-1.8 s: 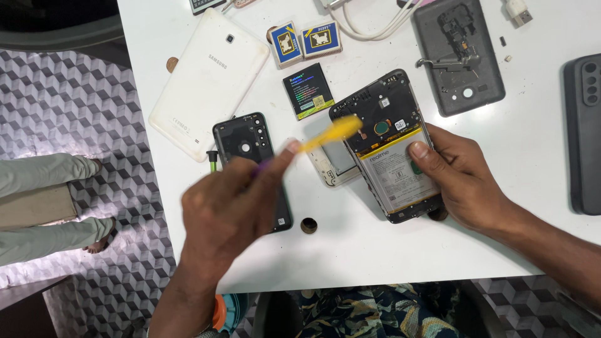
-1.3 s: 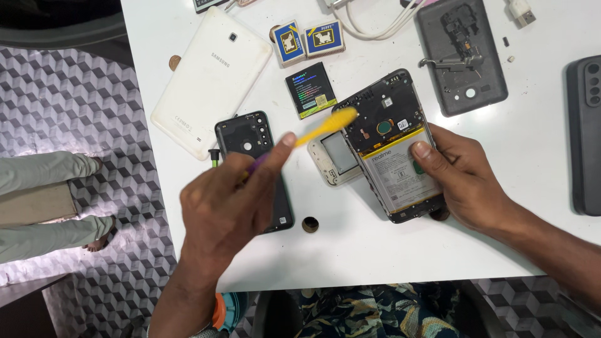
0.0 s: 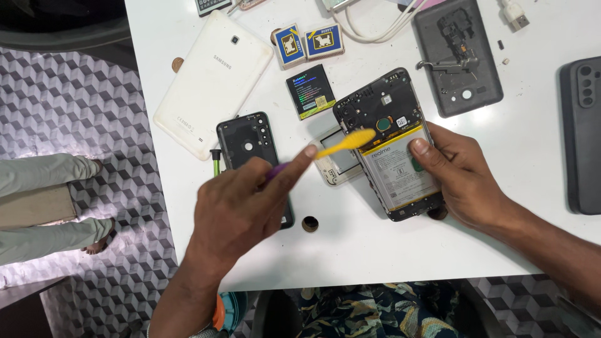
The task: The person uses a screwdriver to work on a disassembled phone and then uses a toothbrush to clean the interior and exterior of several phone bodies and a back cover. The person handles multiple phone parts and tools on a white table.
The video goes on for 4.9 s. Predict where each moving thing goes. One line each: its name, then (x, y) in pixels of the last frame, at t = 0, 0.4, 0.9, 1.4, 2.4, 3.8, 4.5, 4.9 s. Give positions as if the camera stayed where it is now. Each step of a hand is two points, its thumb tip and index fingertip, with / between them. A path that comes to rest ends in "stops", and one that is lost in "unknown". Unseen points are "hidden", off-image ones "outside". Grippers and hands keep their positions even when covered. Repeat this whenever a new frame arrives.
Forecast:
yellow and purple toothbrush: (310, 157) (302, 147) (313, 159) (313, 163) (271, 98) (283, 94) stops
opened phone with exposed battery: (389, 145) (389, 144) (388, 143) (389, 142) (393, 143) (398, 179) (392, 182) (391, 181)
left hand: (277, 173)/(303, 147) (274, 171)/(298, 143) (277, 173)/(302, 151) (281, 181)/(305, 157) (293, 145)/(279, 104) (343, 213)/(359, 192) (345, 210)/(357, 196) (344, 210)/(356, 196)
right hand: (418, 145)/(390, 134) (419, 147)/(388, 136) (417, 144)/(388, 136) (420, 143)/(389, 134) (447, 124)/(390, 134) (422, 153)/(386, 171) (419, 158)/(383, 178) (418, 158)/(383, 180)

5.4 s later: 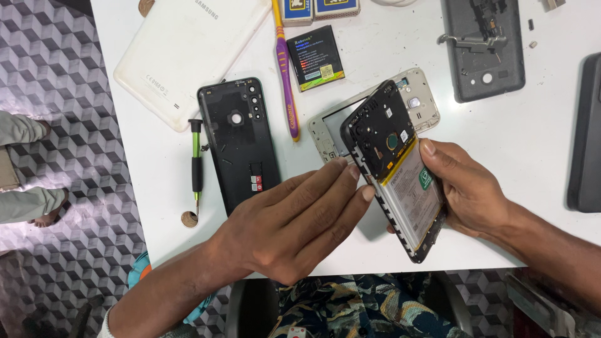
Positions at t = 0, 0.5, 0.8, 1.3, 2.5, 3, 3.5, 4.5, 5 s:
opened phone with exposed battery: (394, 169) (394, 173) (392, 175) (384, 177) (382, 177) (390, 185) (427, 197) (430, 206) (427, 183)
left hand: (348, 206)/(365, 185) (329, 196)/(331, 176) (354, 209)/(326, 122) (351, 212)/(334, 131) (347, 211)/(335, 130) (357, 209)/(337, 131) (355, 188)/(355, 136) (351, 188)/(358, 141) (346, 177)/(356, 132)
right hand: (428, 146)/(384, 166) (426, 149)/(382, 172) (427, 150)/(379, 170) (423, 155)/(378, 173) (425, 159)/(379, 173) (418, 154)/(379, 182) (407, 177)/(388, 209) (411, 166)/(388, 213) (468, 145)/(364, 204)

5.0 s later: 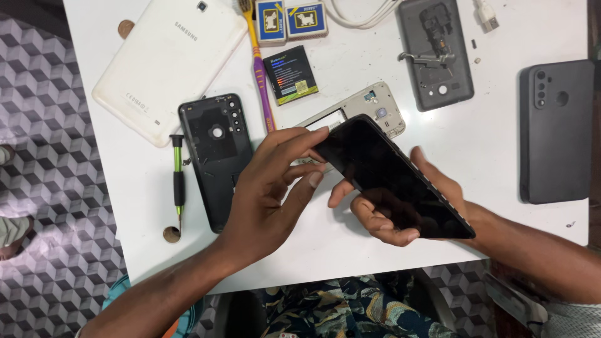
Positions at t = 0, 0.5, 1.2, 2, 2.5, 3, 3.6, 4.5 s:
opened phone with exposed battery: (390, 178) (365, 192) (392, 178) (418, 166) (420, 161) (411, 178) (414, 183) (413, 185)
left hand: (318, 177)/(324, 135) (308, 175)/(320, 149) (280, 155)/(283, 123) (274, 157)/(279, 122) (281, 163)/(286, 128) (322, 194)/(333, 156) (347, 229)/(369, 196) (343, 222)/(376, 200)
right hand: (421, 143)/(337, 203) (392, 169)/(328, 185) (442, 193)/(351, 174) (470, 163)/(361, 151) (479, 161)/(362, 146) (448, 142)/(362, 169) (438, 145)/(387, 184) (436, 150)/(383, 186)

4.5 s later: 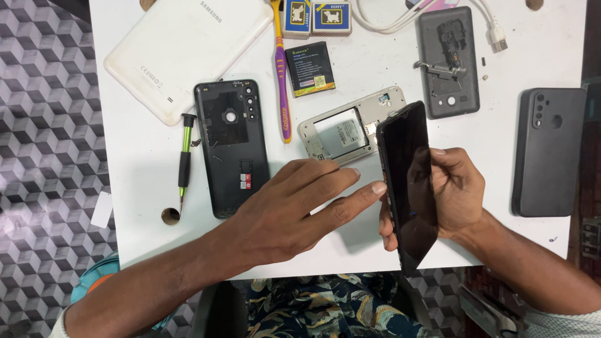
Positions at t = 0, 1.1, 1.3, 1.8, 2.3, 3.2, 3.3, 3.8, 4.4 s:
opened phone with exposed battery: (408, 184) (420, 142) (419, 136) (416, 137) (414, 140) (409, 143) (409, 145) (403, 129) (370, 104)
left hand: (341, 211)/(379, 189) (325, 204)/(346, 196) (355, 257)/(369, 247) (354, 240)/(366, 229) (350, 235)/(362, 227) (370, 212)/(400, 207) (374, 217)/(400, 211) (364, 216)/(390, 211) (344, 195)/(313, 119)
right hand: (433, 153)/(381, 183) (481, 117)/(395, 135) (442, 116)/(389, 142) (458, 110)/(388, 133) (470, 118)/(374, 124) (458, 153)/(386, 105) (452, 154)/(383, 103) (409, 188)/(385, 98) (403, 172)/(401, 88)

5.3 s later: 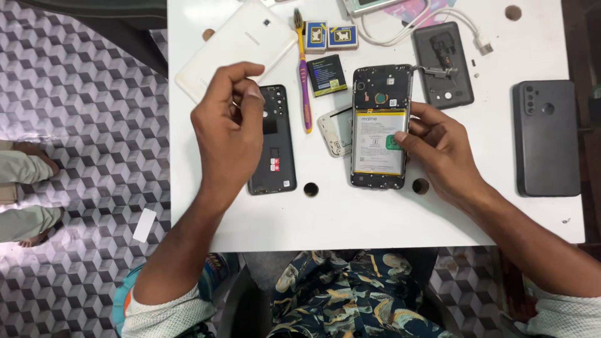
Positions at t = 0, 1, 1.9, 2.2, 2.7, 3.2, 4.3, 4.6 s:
opened phone with exposed battery: (380, 127) (366, 132) (366, 119) stops
phone back cover, green outside and black inside: (272, 141) (267, 131) (274, 130) (286, 130) (316, 137) (311, 139) (320, 128) (320, 130)
SIM tray with red and white cards: (274, 160) (274, 160) (277, 154) (285, 158) (314, 165) (324, 169) (257, 143) (256, 138)
left hand: (256, 89)/(264, 69) (245, 151)/(236, 165) (249, 149)/(244, 163) (256, 152)/(252, 164) (288, 156)/(278, 159) (318, 187)/(327, 148) (255, 156)/(252, 129) (253, 155)/(252, 126)
right hand: (399, 138)/(391, 109) (389, 145)/(400, 104) (392, 132)/(400, 107) (369, 144)/(365, 123) (336, 132)/(318, 133) (334, 138)/(316, 134) (343, 128)/(324, 122) (342, 129)/(323, 122)

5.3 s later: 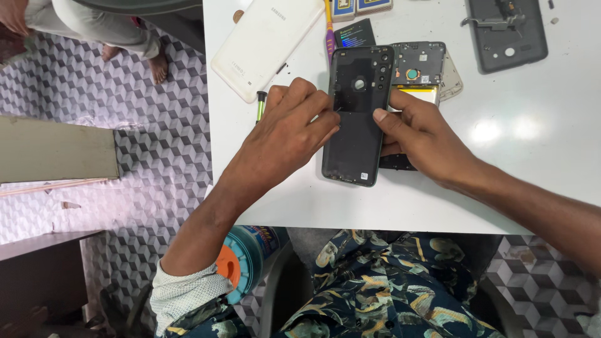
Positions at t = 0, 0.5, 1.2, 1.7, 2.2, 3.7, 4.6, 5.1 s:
phone back cover, green outside and black inside: (358, 115) (358, 114) (357, 117) (360, 111) (367, 105) (396, 76) (388, 48) outside
left hand: (334, 134)/(336, 121) (333, 115)/(329, 106) (338, 114)/(332, 110) (323, 108)/(318, 98) (295, 109)/(293, 104) (285, 104)/(283, 99) (238, 71)/(236, 76) (258, 97)/(244, 103)
right hand: (379, 114)/(361, 108) (378, 114)/(362, 108) (373, 119)/(359, 111) (376, 116)/(360, 101) (384, 110)/(369, 102) (422, 80)/(396, 67) (392, 109)/(409, 39) (597, 7)/outside

